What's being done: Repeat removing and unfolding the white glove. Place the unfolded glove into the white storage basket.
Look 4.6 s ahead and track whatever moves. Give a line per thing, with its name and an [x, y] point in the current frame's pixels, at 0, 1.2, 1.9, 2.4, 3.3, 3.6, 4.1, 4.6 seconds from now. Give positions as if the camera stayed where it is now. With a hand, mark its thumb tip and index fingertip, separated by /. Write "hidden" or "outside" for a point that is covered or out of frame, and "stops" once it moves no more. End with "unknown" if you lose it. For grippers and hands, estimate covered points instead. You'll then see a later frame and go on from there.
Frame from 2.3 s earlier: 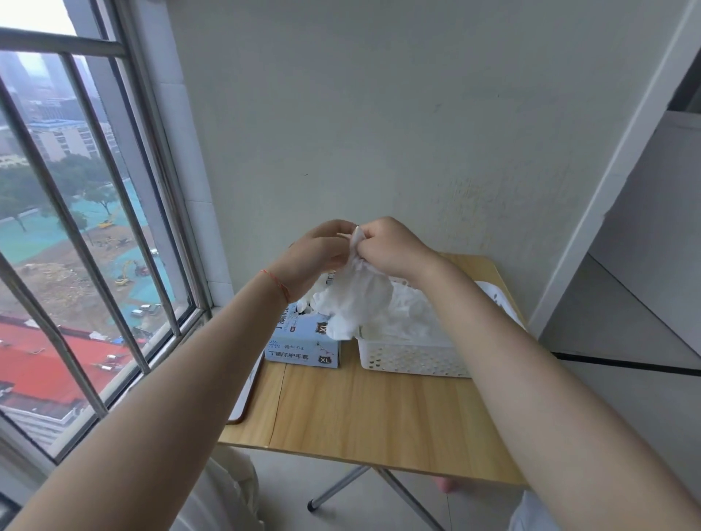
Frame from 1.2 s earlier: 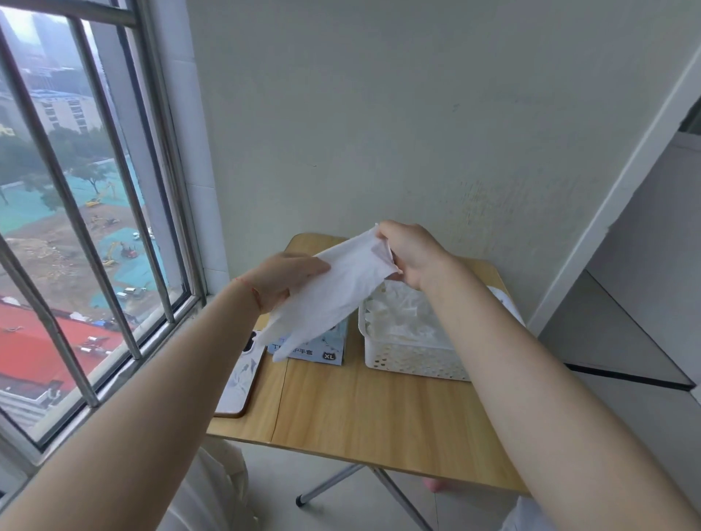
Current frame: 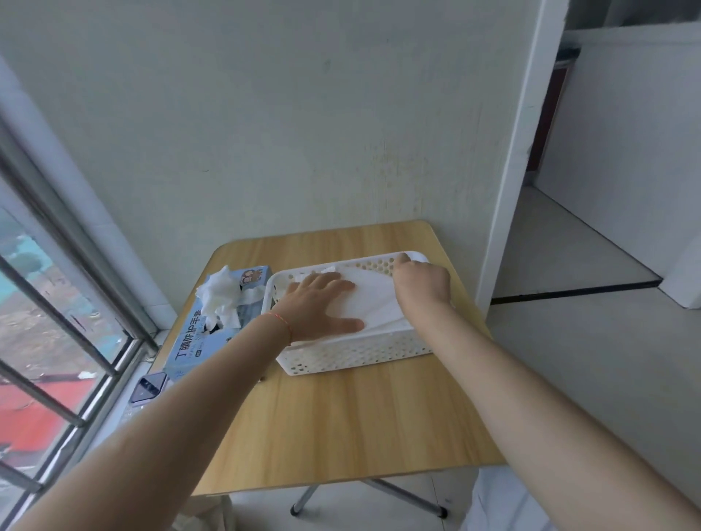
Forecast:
white disposable glove: [367, 301] [322, 308] stops
white disposable glove: [221, 296] [221, 296] [220, 306] [219, 307] [217, 301] [220, 287] [244, 260] [232, 286]
left hand: [360, 323]/[352, 282] [286, 264]/[286, 269] [231, 325]/[215, 309] [193, 286]/[197, 280] [189, 291]/[186, 292] [186, 293]/[177, 281] [232, 314]/[232, 323] [202, 242]/[209, 246]
right hand: [419, 284]/[409, 263] [320, 265]/[338, 263] [225, 295]/[231, 299] [208, 280]/[209, 279] [232, 280]/[225, 284] [233, 248]/[228, 251] [257, 231]/[249, 231] [236, 254]/[225, 262]

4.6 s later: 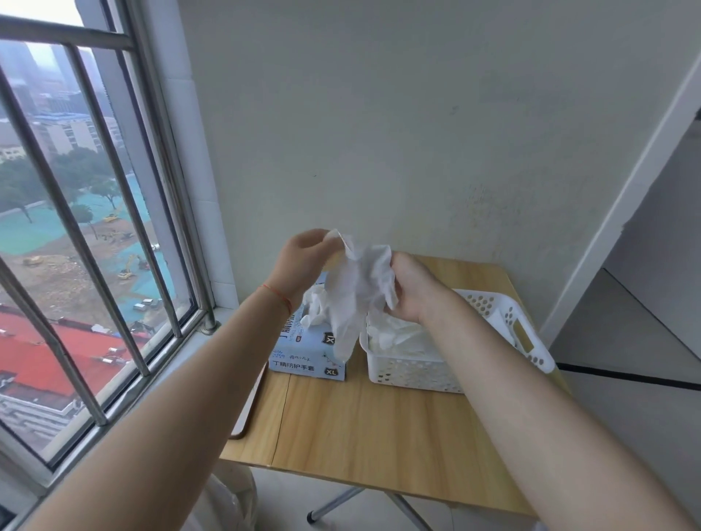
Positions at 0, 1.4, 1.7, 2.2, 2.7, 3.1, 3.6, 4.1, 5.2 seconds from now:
white disposable glove: [356, 287] [342, 300] [333, 308] [413, 314] [478, 336] [462, 338] [429, 333] stops
white disposable glove: [315, 307] [315, 307] [315, 307] [315, 307] [315, 307] [315, 307] [315, 307] [316, 306] [334, 273]
left hand: [342, 243]/[347, 248] [330, 309]/[330, 318] [315, 287]/[316, 298] [396, 284]/[389, 290] [462, 346]/[458, 314] [448, 320]/[454, 299] [443, 303]/[427, 279] [334, 339]/[309, 283] [306, 226]/[325, 249]
right hand: [364, 260]/[352, 264] [370, 232]/[383, 236] [377, 263]/[375, 255] [449, 282]/[452, 289] [500, 317]/[491, 297] [501, 319]/[491, 305] [471, 288]/[468, 277] [323, 291]/[337, 300] [353, 253]/[351, 256]

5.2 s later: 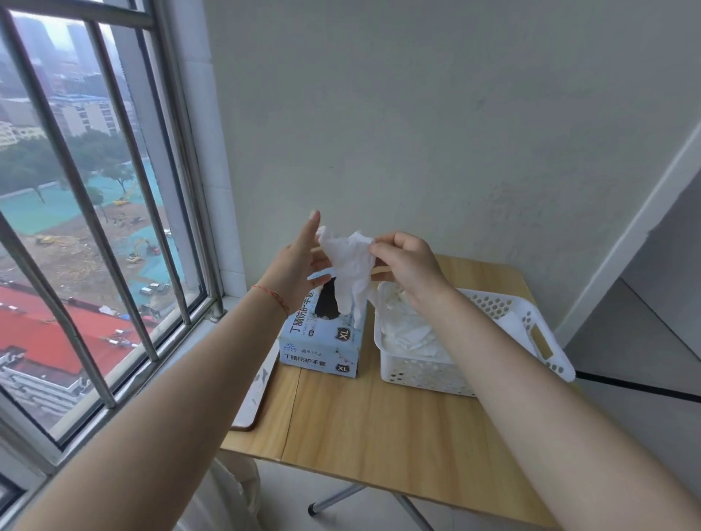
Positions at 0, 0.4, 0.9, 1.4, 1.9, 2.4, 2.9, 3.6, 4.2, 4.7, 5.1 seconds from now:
white disposable glove: [350, 268] [360, 283] [366, 306] [375, 295] [467, 324] [489, 340] [479, 331] stops
left hand: [325, 218]/[342, 243] [358, 238]/[366, 241] [357, 294]/[349, 297] [342, 284]/[347, 290] [423, 285]/[417, 262] [472, 359]/[462, 314] [360, 294]/[344, 272] [338, 349]/[308, 279] [338, 347]/[309, 281] [340, 346]/[311, 283] [339, 310]/[314, 272]
right hand: [371, 248]/[369, 251] [393, 215]/[387, 230] [380, 244]/[392, 263] [425, 251]/[426, 256] [514, 303]/[507, 311] [520, 321]/[512, 302] [394, 277]/[388, 281] [323, 323]/[327, 324] [333, 282]/[344, 281] [337, 285]/[343, 284] [343, 291]/[361, 285]

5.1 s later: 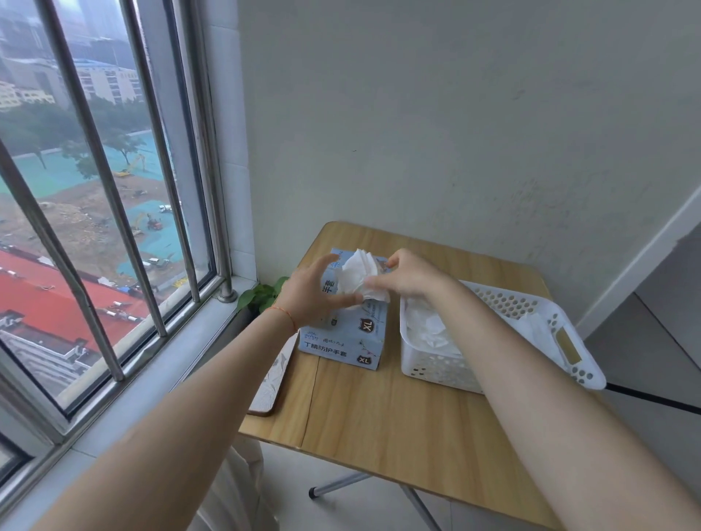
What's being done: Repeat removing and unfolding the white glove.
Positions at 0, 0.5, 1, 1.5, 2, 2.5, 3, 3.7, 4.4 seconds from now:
white disposable glove: [359, 274] [367, 275] [358, 279] [357, 281] [361, 264] [376, 262] [393, 261] [458, 275] [445, 282]
left hand: [363, 299]/[337, 257] [373, 286]/[371, 266] [347, 274]/[344, 275] [344, 274]/[342, 273] [359, 292]/[337, 302] [374, 315]/[349, 269] [370, 280]/[360, 247] [370, 258]/[380, 245] [404, 252]/[405, 261]
right hand: [369, 279]/[386, 275] [391, 268]/[385, 256] [357, 274]/[378, 285] [381, 272]/[378, 281] [382, 231]/[380, 236] [405, 204]/[401, 213] [427, 214]/[424, 219] [426, 199]/[424, 203] [481, 207]/[472, 207]

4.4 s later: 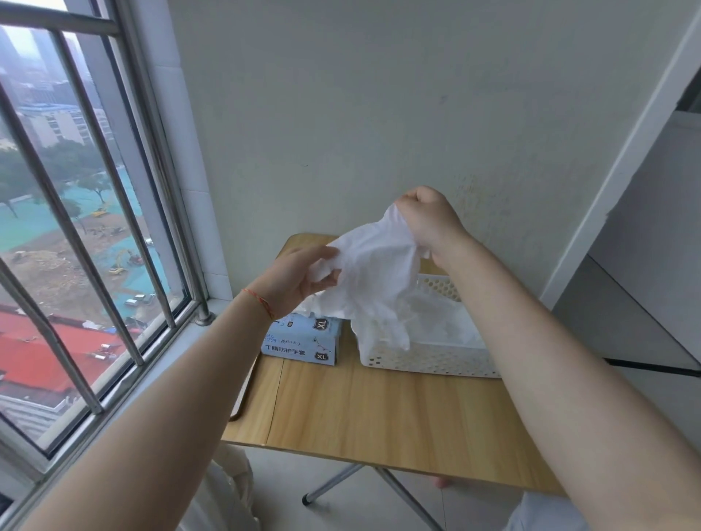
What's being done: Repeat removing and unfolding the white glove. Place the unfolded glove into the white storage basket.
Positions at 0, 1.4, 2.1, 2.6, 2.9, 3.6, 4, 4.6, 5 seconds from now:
white disposable glove: [372, 274] [457, 315] [423, 317] stops
white disposable glove: [338, 289] [338, 289] [338, 289] [338, 289] [322, 277] [333, 269] [339, 297] [351, 303] [336, 294]
left hand: [339, 253]/[343, 260] [445, 308]/[440, 297] [427, 284]/[407, 277] [346, 291]/[344, 294] [315, 254]/[317, 257] [307, 240]/[325, 248] [352, 264]/[354, 268] [339, 301]/[347, 270] [346, 272]/[334, 277]
right hand: [403, 204]/[396, 205] [490, 292]/[498, 271] [483, 296]/[484, 273] [370, 265]/[361, 272] [338, 265]/[342, 266] [337, 248]/[350, 249] [359, 274]/[356, 261] [357, 247]/[362, 245] [359, 218]/[363, 221]

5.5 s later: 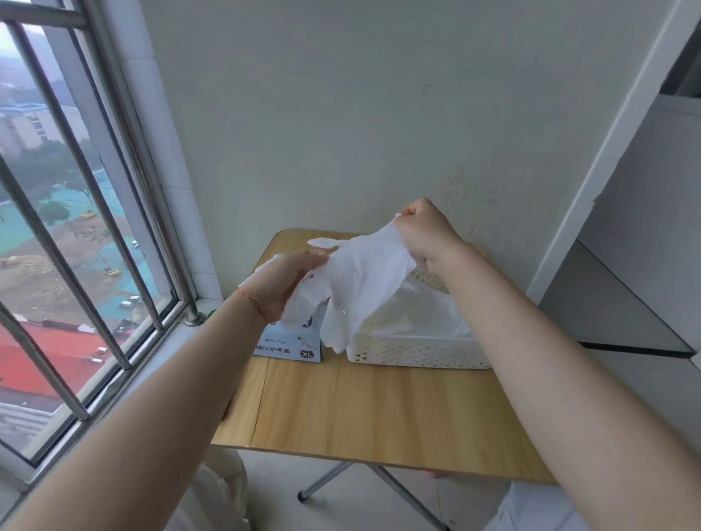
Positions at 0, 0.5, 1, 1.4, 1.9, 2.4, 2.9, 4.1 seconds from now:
white disposable glove: [359, 276] [441, 303] [451, 312] [408, 302] stops
white disposable glove: hidden [271, 282] [271, 282] [271, 282] [296, 285] [284, 286] [303, 253] [335, 285]
left hand: [333, 258]/[342, 265] [424, 271]/[422, 273] [425, 335]/[414, 297] [374, 255]/[380, 250] [265, 275]/[261, 267] [266, 262]/[267, 270] [279, 257]/[282, 248] [326, 270]/[319, 272]
right hand: [401, 215]/[404, 222] [474, 277]/[484, 265] [464, 298]/[462, 276] [396, 258]/[398, 249] [317, 269]/[315, 260] [279, 292]/[288, 291] [322, 217]/[320, 226] [345, 225]/[358, 232]

